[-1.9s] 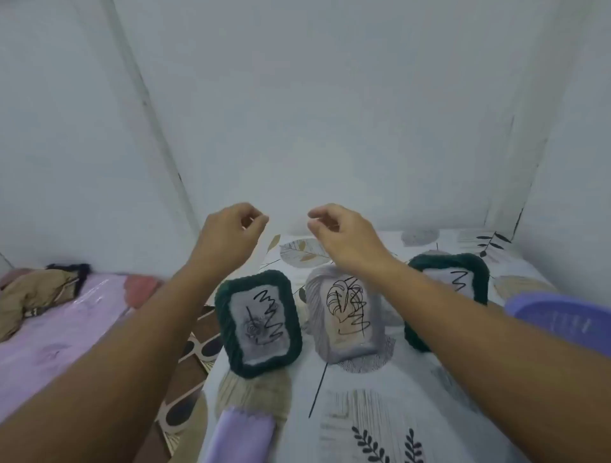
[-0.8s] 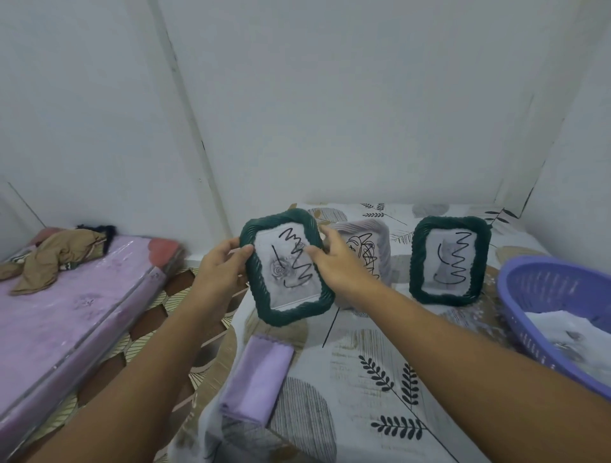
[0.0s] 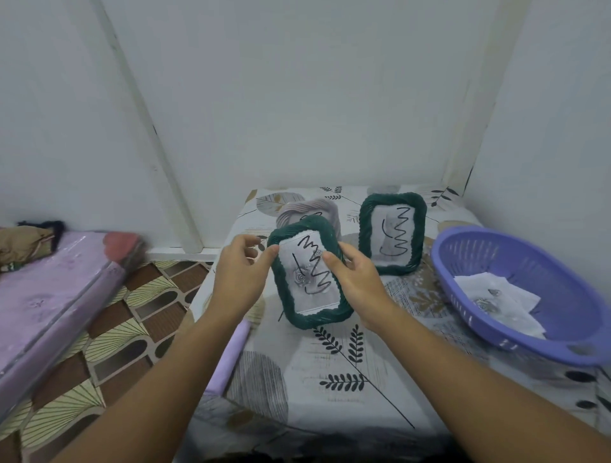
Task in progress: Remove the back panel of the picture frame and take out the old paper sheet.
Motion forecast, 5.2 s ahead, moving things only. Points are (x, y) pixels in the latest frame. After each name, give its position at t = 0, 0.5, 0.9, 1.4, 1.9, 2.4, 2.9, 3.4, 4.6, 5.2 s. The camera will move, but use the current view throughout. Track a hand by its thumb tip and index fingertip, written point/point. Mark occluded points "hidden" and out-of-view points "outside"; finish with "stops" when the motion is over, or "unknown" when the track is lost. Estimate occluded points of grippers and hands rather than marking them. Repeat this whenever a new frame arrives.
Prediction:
green picture frame: (310, 272) (285, 278) (314, 314) (332, 334) (335, 339) (336, 338) stops
brown cardboard back panel: hidden hidden (313, 316) (333, 335) (335, 337) stops
left hand: (274, 243)/(262, 242) (277, 255)/(276, 269) (275, 269)/(283, 279) (303, 294)/(296, 299) (305, 298)/(297, 304) (303, 299)/(296, 306) (293, 299)/(294, 306) (294, 299)/(294, 307) (319, 370)/(312, 348) (317, 385)/(317, 360)
right hand: (325, 251)/(320, 243) (285, 288)/(284, 272) (313, 284)/(332, 262) (329, 306)/(353, 286) (348, 292)/(353, 292) (347, 288)/(356, 298) (348, 288)/(355, 298) (356, 290)/(354, 296) (356, 347)/(361, 340) (365, 376)/(364, 354)

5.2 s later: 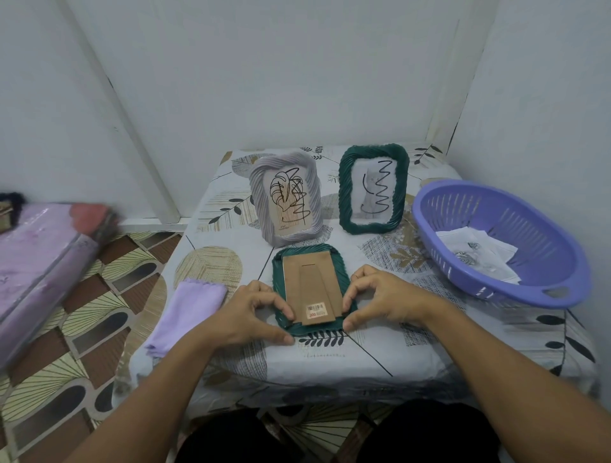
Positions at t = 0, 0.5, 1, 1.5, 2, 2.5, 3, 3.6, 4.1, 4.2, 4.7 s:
green picture frame: (314, 290) (313, 289) (313, 289) (314, 289) (314, 289) (295, 296) stops
brown cardboard back panel: (313, 287) (313, 287) (313, 287) (313, 287) (313, 287) (313, 287) (313, 287) (290, 293) stops
left hand: (295, 342)/(295, 317) (295, 340)/(297, 321) (286, 301)/(284, 288) (279, 294)/(276, 280) (280, 294)/(277, 280) (275, 293)/(268, 274) (263, 280)/(259, 269) stops
right hand: (344, 330)/(343, 310) (343, 330)/(341, 309) (343, 331)/(341, 310) (344, 329)/(338, 311) (347, 326)/(337, 316) (350, 273)/(344, 263) (327, 277)/(329, 265) (272, 282)/(300, 266) (279, 287)/(299, 276) (278, 287)/(300, 280) (278, 288)/(301, 283)

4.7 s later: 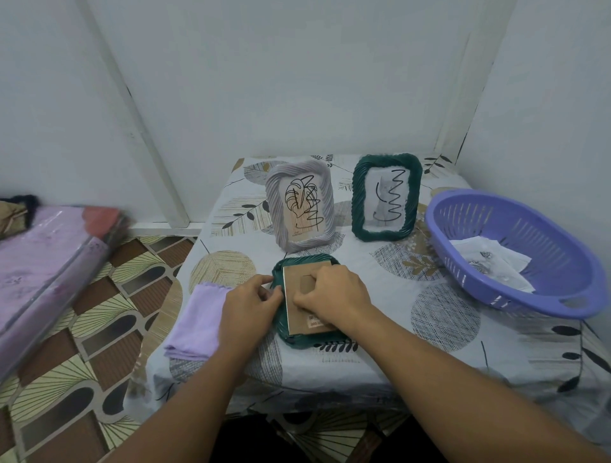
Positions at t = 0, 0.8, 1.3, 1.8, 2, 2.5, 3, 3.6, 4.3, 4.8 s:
brown cardboard back panel: (310, 296) (310, 292) (313, 281) (363, 274) (375, 280) (375, 289) (384, 289) stops
white paper sheet with gray print: hidden hidden (328, 309) (328, 309) (328, 309) (328, 309) (328, 309) (314, 300) (322, 272) (386, 250)
left hand: (278, 285)/(274, 277) (286, 271)/(286, 286) (286, 262)/(291, 278) (275, 280)/(271, 274) (271, 284)/(274, 283) (268, 284)/(271, 285) (281, 286)/(276, 286) (269, 284)/(269, 276) (270, 279)/(271, 279) (346, 242)/(347, 253)
right hand: (294, 293)/(315, 289) (293, 279)/(311, 261) (296, 270)/(321, 244) (347, 264)/(387, 233) (357, 272)/(377, 254) (360, 281)/(384, 265) (320, 283)/(332, 286) (315, 290)/(334, 292) (331, 261)/(330, 266) (376, 239)/(375, 243)

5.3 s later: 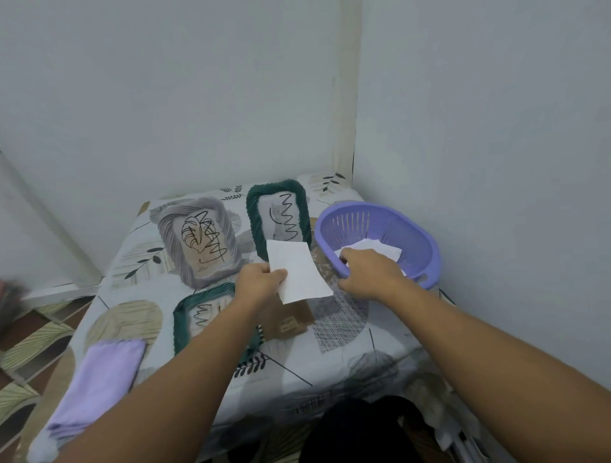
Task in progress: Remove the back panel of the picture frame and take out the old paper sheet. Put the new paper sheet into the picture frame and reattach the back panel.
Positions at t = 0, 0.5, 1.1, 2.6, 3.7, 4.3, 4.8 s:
white paper sheet with gray print: (298, 271) (335, 273) (336, 286) (330, 284) stops
white paper sheet with leaf print: (370, 250) (370, 250) (370, 250) (363, 248) (218, 281) (216, 323) (217, 330)
left hand: (283, 271)/(284, 278) (327, 276)/(323, 278) (326, 274)/(325, 276) (329, 242)/(322, 258) (203, 271)/(208, 278) (204, 315)/(189, 308) (204, 320)/(186, 304)
right hand: (343, 279)/(347, 269) (354, 265)/(350, 263) (350, 280)/(348, 275) (387, 250)/(384, 247) (236, 271)/(240, 271) (230, 315)/(240, 311) (229, 321)/(239, 301)

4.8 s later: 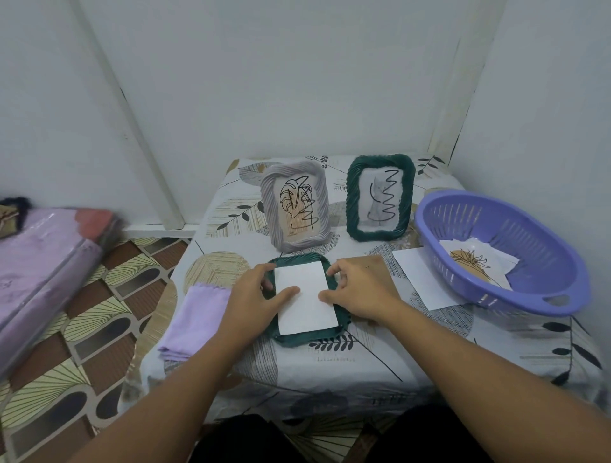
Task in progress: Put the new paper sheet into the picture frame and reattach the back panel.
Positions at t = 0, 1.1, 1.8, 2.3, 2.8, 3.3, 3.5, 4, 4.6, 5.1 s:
brown cardboard back panel: (370, 279) (370, 279) (370, 279) (370, 279) (368, 288) (370, 288) (371, 284) (346, 260) (306, 273) (304, 288)
left hand: (295, 285)/(279, 266) (293, 288)/(274, 271) (292, 287)/(274, 270) (291, 287)/(274, 270) (261, 280)/(263, 280) (263, 281)/(265, 283) (263, 281)/(265, 285) (264, 269)/(263, 269) (281, 270)/(283, 277) (279, 281)/(279, 289)
right hand: (319, 292)/(329, 274) (319, 290)/(321, 269) (313, 294)/(319, 268) (312, 295)/(319, 269) (356, 273)/(369, 257) (352, 287)/(381, 261) (354, 285)/(380, 255) (329, 253)/(364, 222) (294, 259)/(325, 231) (312, 278)/(323, 274)

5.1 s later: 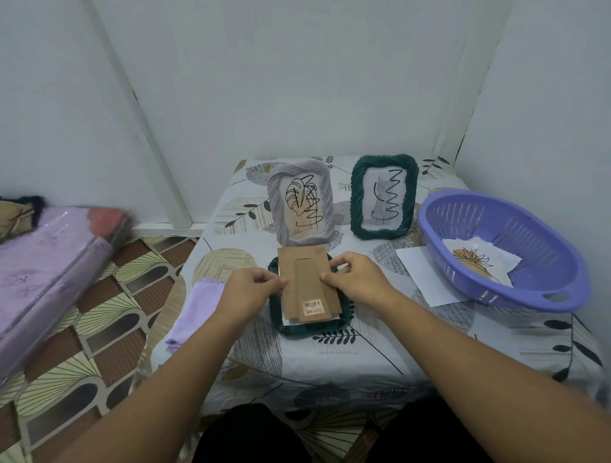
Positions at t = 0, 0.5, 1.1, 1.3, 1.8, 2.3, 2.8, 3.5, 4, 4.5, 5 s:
left hand: (284, 276)/(284, 284) (285, 283)/(284, 290) (289, 290)/(280, 289) (289, 290)/(280, 284) (292, 289)/(279, 278) (282, 268)/(269, 261) (286, 272)/(270, 266) (287, 270)/(272, 259) stops
right hand: (317, 273)/(327, 271) (317, 279)/(328, 276) (317, 284)/(328, 275) (317, 284)/(327, 274) (318, 284)/(322, 272) (321, 256)/(328, 249) (319, 264)/(328, 251) (319, 263)/(329, 253) (319, 263)/(327, 254) (319, 263)/(323, 252) (313, 262)/(317, 251)

